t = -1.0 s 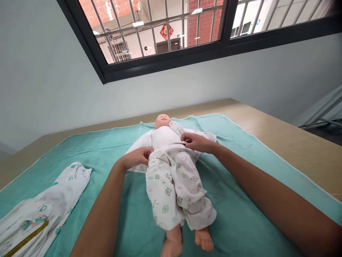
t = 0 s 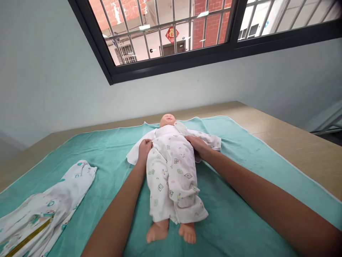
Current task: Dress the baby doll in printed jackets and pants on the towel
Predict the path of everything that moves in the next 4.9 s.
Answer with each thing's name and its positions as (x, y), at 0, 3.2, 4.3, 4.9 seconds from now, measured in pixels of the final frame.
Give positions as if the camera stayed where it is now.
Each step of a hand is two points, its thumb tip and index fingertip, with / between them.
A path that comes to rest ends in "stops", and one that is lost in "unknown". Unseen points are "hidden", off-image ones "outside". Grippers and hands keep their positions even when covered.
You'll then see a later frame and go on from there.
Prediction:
white printed baby pants: (172, 173) (178, 167) (179, 174) (176, 171)
left hand: (155, 143)/(153, 143) (157, 148)/(155, 149) (159, 137)/(160, 139) (160, 132)/(160, 136)

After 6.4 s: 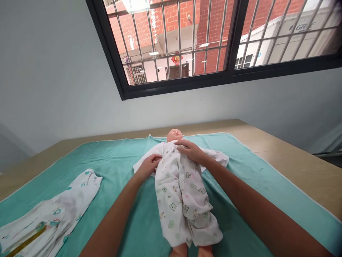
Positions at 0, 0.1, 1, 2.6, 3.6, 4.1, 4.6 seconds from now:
white printed baby pants: (181, 187) (182, 187) (191, 186) (191, 189) (179, 184) (177, 186) (169, 193)
left hand: (164, 159)/(163, 159) (168, 166)/(167, 160) (175, 161)/(175, 158) unknown
right hand: (179, 147)/(175, 145) (175, 143)/(173, 146) (166, 144)/(169, 147) (192, 162)/(189, 159) (186, 160)/(187, 161) unknown

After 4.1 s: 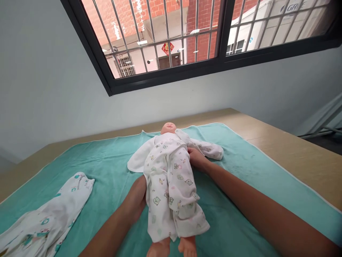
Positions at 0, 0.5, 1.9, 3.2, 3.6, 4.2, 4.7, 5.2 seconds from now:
white printed baby pants: (170, 183) (164, 190) (169, 188) (175, 183) (174, 188) (172, 185) (174, 183) (175, 199)
left hand: (156, 170)/(162, 169) (152, 195)/(155, 189) (157, 146)/(156, 145) outside outside (156, 239)/(155, 236) (153, 251)/(158, 236) (152, 217)/(152, 192)

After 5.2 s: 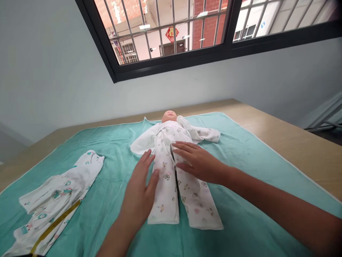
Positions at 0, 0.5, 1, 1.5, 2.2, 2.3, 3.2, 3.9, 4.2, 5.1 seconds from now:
white printed baby pants: (175, 168) (175, 168) (175, 159) (175, 158) (175, 160) (174, 160) (179, 166) stops
white printed baby jacket: (185, 126) (185, 126) (185, 126) (185, 126) (185, 126) (185, 126) (185, 126) (189, 128) (194, 127) (191, 133)
left hand: (158, 175)/(157, 160) (160, 132)/(161, 131) (162, 128)/(160, 131) (164, 130)/(160, 132) (163, 132)/(158, 135) (163, 131)/(158, 134) (161, 125)/(162, 124) (176, 129)/(179, 124) (192, 124)/(188, 126) (199, 133)/(196, 144)
right hand: (178, 169)/(172, 159) (180, 137)/(177, 140) (170, 128)/(177, 128) (173, 121)/(178, 123) (172, 122)/(177, 124) (172, 122)/(177, 124) (178, 121)/(178, 121) (189, 125)/(191, 126) (190, 114)/(192, 116) (181, 125)/(174, 123)

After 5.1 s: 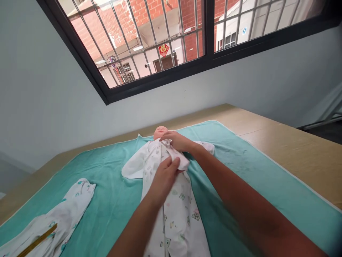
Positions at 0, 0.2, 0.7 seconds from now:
white printed baby jacket: (175, 153) (169, 155) (164, 159)
left hand: (180, 157)/(180, 167) (191, 163)/(187, 176) (158, 175)/(155, 187)
right hand: (168, 143)/(160, 142) (169, 142)/(167, 145) (163, 141)/(163, 142)

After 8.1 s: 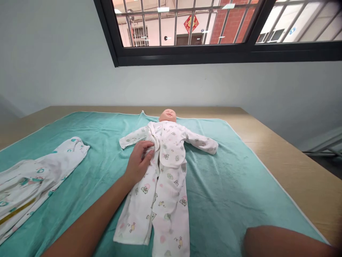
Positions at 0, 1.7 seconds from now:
left hand: (152, 150)/(154, 146) (155, 120)/(156, 124)

